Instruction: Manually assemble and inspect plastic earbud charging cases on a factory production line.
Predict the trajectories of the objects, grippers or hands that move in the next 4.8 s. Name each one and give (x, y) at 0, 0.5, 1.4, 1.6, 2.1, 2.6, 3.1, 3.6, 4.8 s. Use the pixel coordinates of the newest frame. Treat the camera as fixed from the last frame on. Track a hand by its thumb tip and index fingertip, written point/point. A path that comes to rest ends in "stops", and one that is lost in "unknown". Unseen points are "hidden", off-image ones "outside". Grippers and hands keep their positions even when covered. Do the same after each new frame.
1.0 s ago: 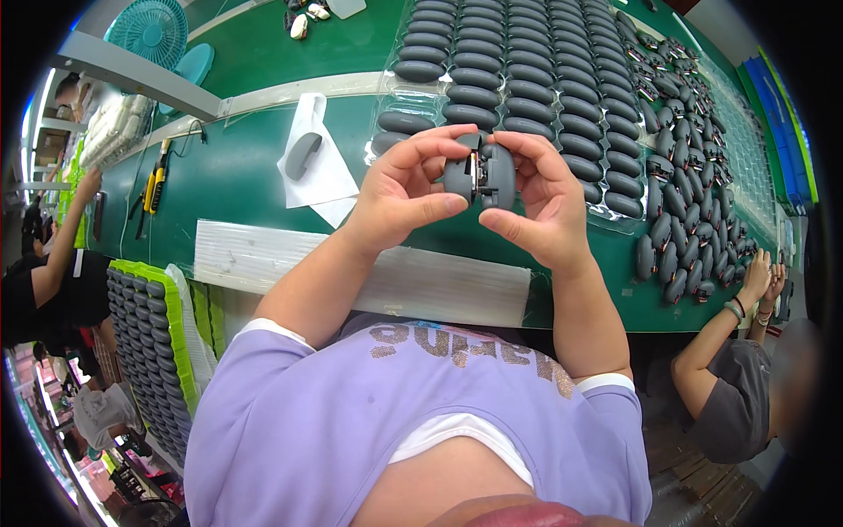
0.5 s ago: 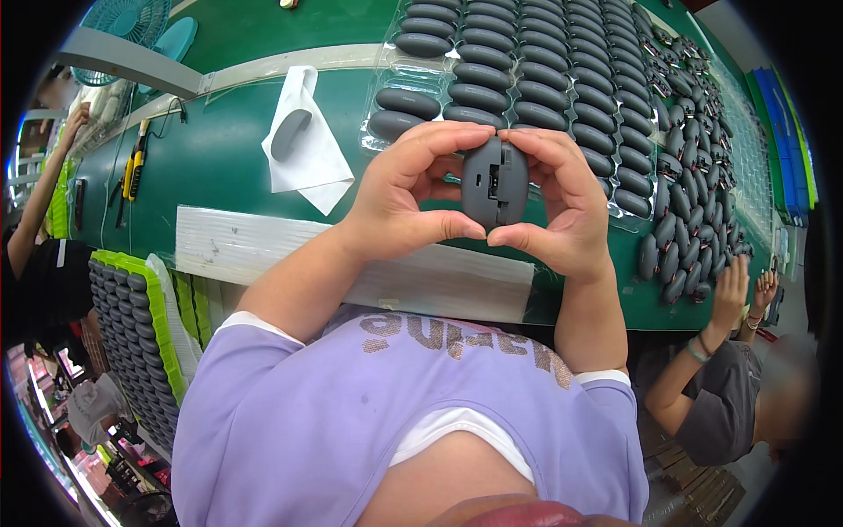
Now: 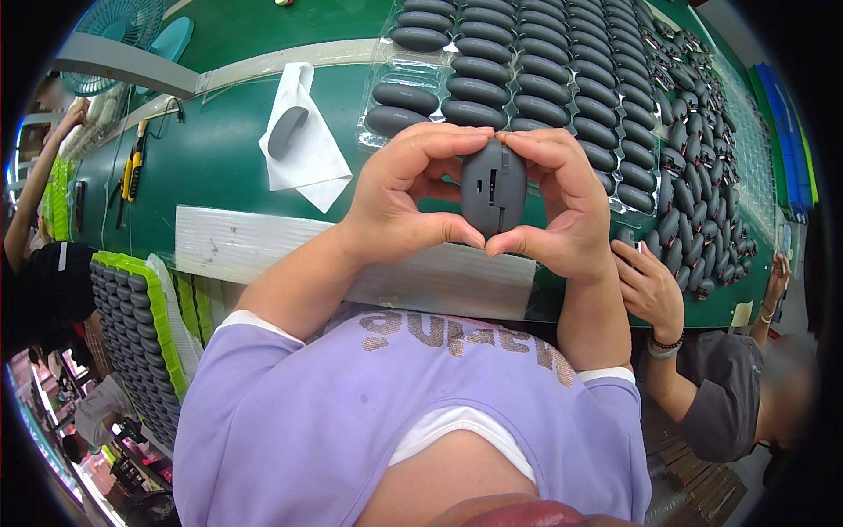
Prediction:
dark grey earbud charging case: (493, 188) (474, 156) (514, 219) (516, 201) (479, 173) (474, 151) (471, 169) (483, 157) (488, 105)
left hand: (480, 242)/(485, 136) (478, 190)/(459, 115) (541, 279)/(536, 166) (536, 260)/(530, 154) (490, 200)/(482, 137) (472, 186)/(455, 111) (466, 172)/(468, 157) (478, 186)/(477, 159) (481, 145)/(456, 119)
right hand: (489, 249)/(511, 139) (491, 206)/(492, 133) (585, 146)/(513, 194) (575, 128)/(511, 169) (482, 187)/(488, 161) (502, 154)/(489, 157) (497, 176)/(487, 159) (494, 170)/(492, 154) (479, 111)/(483, 94)

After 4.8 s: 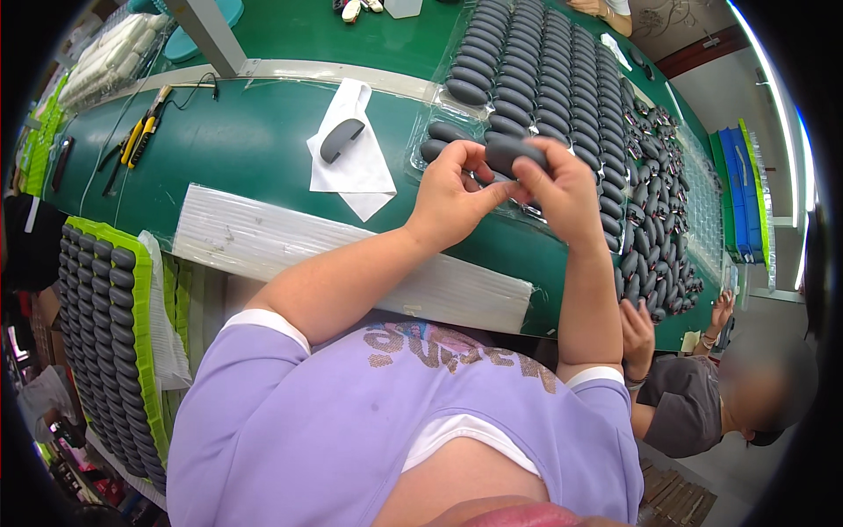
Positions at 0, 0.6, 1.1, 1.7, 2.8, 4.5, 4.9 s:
dark grey earbud charging case: (515, 157) (531, 177) (544, 194) (544, 194) (544, 194) (544, 194) hidden
dark grey charging case body with lid: (618, 283) (594, 271) (575, 262) (530, 196) (543, 211) (534, 217) (565, 209)
left hand: (511, 187)/(489, 163) (507, 242)/(503, 235) (508, 247)/(500, 242) (510, 211)/(505, 193) (506, 236)/(507, 205) (501, 186)/(496, 187) (519, 137)/(503, 145)
right hand: (519, 161)/(516, 148) (510, 188)/(514, 173) (561, 261)/(582, 247) (527, 215)/(528, 185) (553, 211)/(537, 192) (514, 240)/(519, 180) (526, 230)/(537, 173)

